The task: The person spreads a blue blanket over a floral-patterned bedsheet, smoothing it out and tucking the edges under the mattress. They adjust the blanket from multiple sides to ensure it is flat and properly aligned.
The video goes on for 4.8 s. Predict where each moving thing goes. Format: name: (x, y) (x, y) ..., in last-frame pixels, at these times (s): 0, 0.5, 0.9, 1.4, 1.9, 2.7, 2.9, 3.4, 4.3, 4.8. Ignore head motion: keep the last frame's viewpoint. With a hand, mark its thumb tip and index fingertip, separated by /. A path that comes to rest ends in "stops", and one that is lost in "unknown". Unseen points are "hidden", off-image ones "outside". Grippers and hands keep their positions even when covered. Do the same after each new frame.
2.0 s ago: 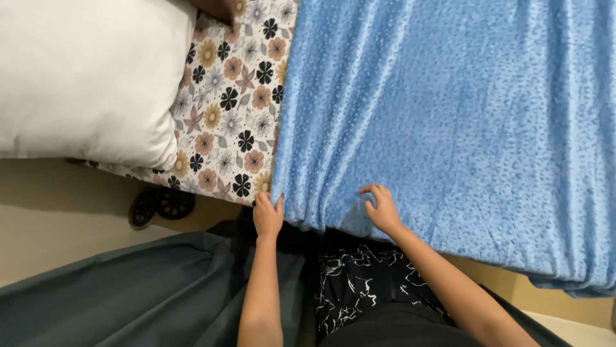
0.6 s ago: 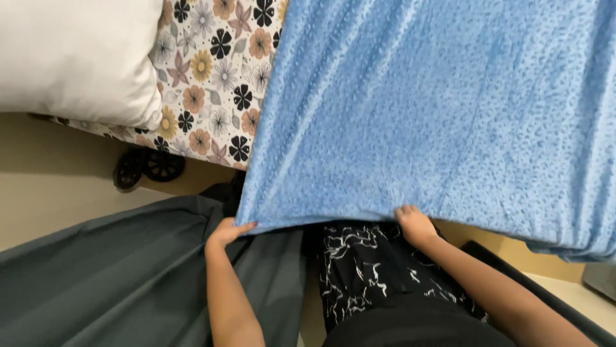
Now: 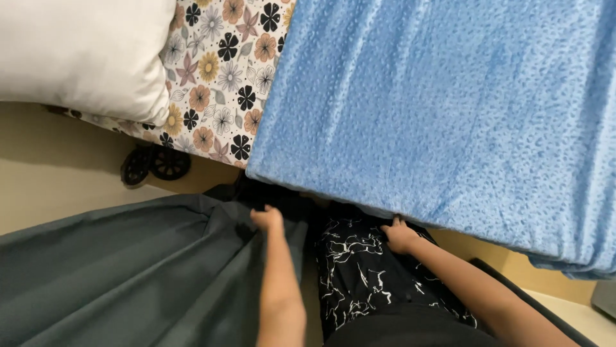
blue fleece blanket: (448, 67) (485, 76) (522, 41) (511, 46) (533, 36) outside outside (589, 89) (575, 50) outside
left hand: (267, 207)/(252, 211) (369, 174)/(356, 145) (385, 187)/(371, 162) (506, 216)/(494, 185) (510, 215)/(503, 183) outside outside outside outside outside
right hand: (387, 243)/(382, 224) (411, 216)/(404, 212) (556, 214)/(545, 211) (604, 242)/(599, 240) (592, 235)/(589, 232) outside outside outside outside outside

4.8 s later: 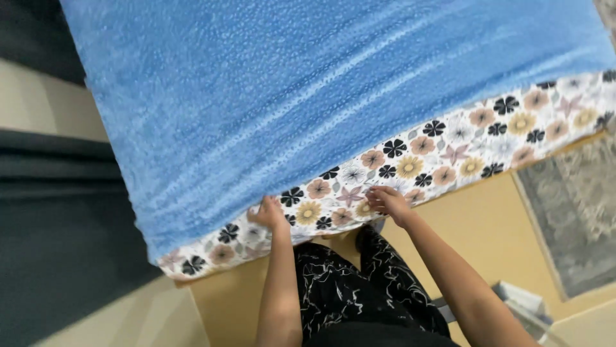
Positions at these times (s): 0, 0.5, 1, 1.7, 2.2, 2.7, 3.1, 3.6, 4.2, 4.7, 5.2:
blue fleece blanket: (308, 63) (346, 75) (350, 72) (339, 56) (324, 76) (353, 59) (360, 48) (409, 23) outside (421, 18) (441, 12)
left hand: (268, 195)/(248, 208) (303, 189)/(308, 189) (311, 198)/(308, 200) (302, 202)/(298, 206) (220, 237)/(226, 234) (251, 230)/(253, 227) (349, 172)/(342, 174) (464, 119)/(457, 123) (488, 105)/(481, 109) (524, 105)/(522, 109) (545, 104)/(535, 108)
right hand: (376, 192)/(370, 189) (431, 113)/(412, 122) (460, 130)/(464, 142) (453, 142)/(451, 150) (450, 154)/(447, 155) (452, 157)/(445, 159) (515, 143)/(505, 148) (595, 89)/(586, 90) (602, 68)/(596, 74) outside/(614, 73) outside

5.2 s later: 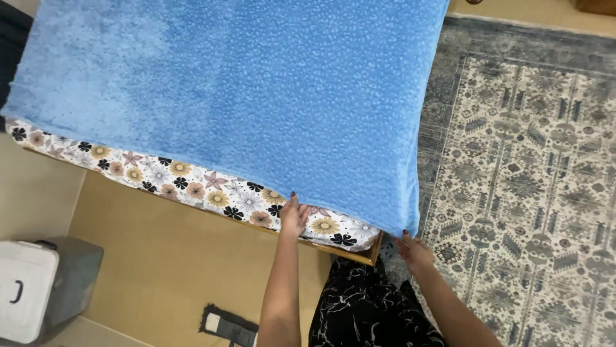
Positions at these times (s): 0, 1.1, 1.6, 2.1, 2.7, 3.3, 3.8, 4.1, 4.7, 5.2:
blue fleece blanket: (241, 67) (269, 76) (275, 74) (259, 55) (275, 9) outside outside (297, 15) outside (319, 20)
left hand: (294, 194)/(298, 196) (355, 211)/(352, 224) (359, 225)/(361, 225) (361, 223)/(357, 233) (371, 74)/(353, 83) outside outside (468, 23)/(452, 39) outside outside
right hand: (406, 233)/(408, 237) (505, 169)/(496, 170) (487, 110)/(481, 111) (497, 25)/(490, 29) outside outside outside outside outside outside

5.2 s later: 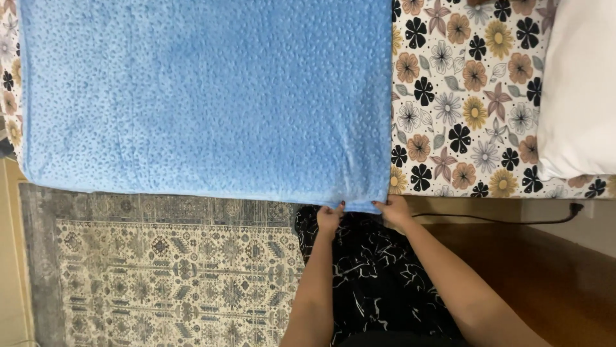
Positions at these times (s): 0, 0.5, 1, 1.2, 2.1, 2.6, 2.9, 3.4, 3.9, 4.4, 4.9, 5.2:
blue fleece blanket: (207, 67) (209, 75) (216, 82) (206, 81) (217, 54) (182, 55) (158, 47) (194, 69) (191, 94) (190, 106) (211, 104) (192, 98)
left hand: (344, 202)/(338, 209) (332, 195)/(335, 197) (312, 179)/(331, 180) (307, 190)/(327, 191) (139, 192)/(144, 193) (92, 193)/(90, 193) (63, 193)/(55, 194) (86, 194)/(66, 184) (78, 198)/(70, 204) (78, 202)/(73, 202) (92, 196)/(97, 194) (63, 195)/(89, 192)
right hand: (374, 204)/(378, 203) (380, 195)/(381, 194) (393, 193)/(389, 188) (385, 208)/(383, 203) (240, 190)/(240, 187) (183, 167)/(183, 166) (172, 182)/(174, 181) (147, 210)/(158, 208) (153, 200)/(167, 192) (173, 204)/(178, 202) (181, 207)/(185, 200) (171, 197)/(166, 190)

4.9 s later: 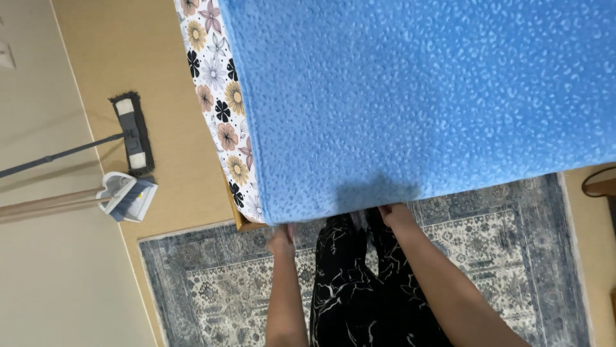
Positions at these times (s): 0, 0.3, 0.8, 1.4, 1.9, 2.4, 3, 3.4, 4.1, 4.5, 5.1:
blue fleece blanket: (424, 77) (428, 68) (444, 52) (459, 12) (459, 12) (459, 12) (459, 12) (459, 12) (459, 12) (459, 12) outside
left hand: (281, 222)/(282, 220) (273, 225)/(288, 216) (260, 218)/(280, 200) (259, 220)/(269, 214) (215, 224)/(211, 211) (120, 199)/(115, 185) (68, 47)/(64, 24) outside outside outside outside
right hand: (384, 210)/(381, 202) (410, 194)/(392, 189) (422, 184)/(396, 186) (388, 217)/(377, 215) (250, 212)/(248, 209) (171, 172)/(172, 167) (118, 55)/(116, 56) outside outside outside outside

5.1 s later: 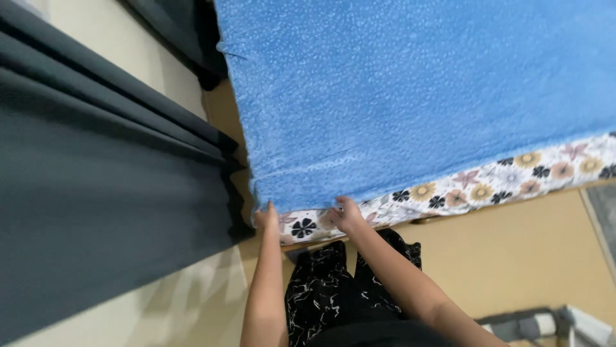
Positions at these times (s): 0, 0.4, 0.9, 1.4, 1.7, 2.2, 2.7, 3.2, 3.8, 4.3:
blue fleece blanket: (404, 63) (377, 99) (347, 120) (347, 121) (341, 118) (342, 120) (337, 116) (363, 98) (347, 97) (335, 98)
left hand: (271, 200)/(261, 207) (257, 202)/(263, 205) (227, 226)/(233, 229) (234, 238)/(236, 243) (251, 234)/(251, 236) (252, 205)/(266, 210) (248, 197)/(260, 196) (260, 202)/(254, 204) (250, 182)/(252, 182) (258, 165)/(270, 177)
right hand: (340, 198)/(337, 202) (321, 201)/(320, 202) (303, 211)/(306, 218) (299, 220)/(309, 222) (288, 227)/(303, 218) (246, 221)/(247, 211) (258, 248)/(265, 242) (262, 249)/(260, 248) (245, 231)/(255, 212) (248, 220)/(271, 207)

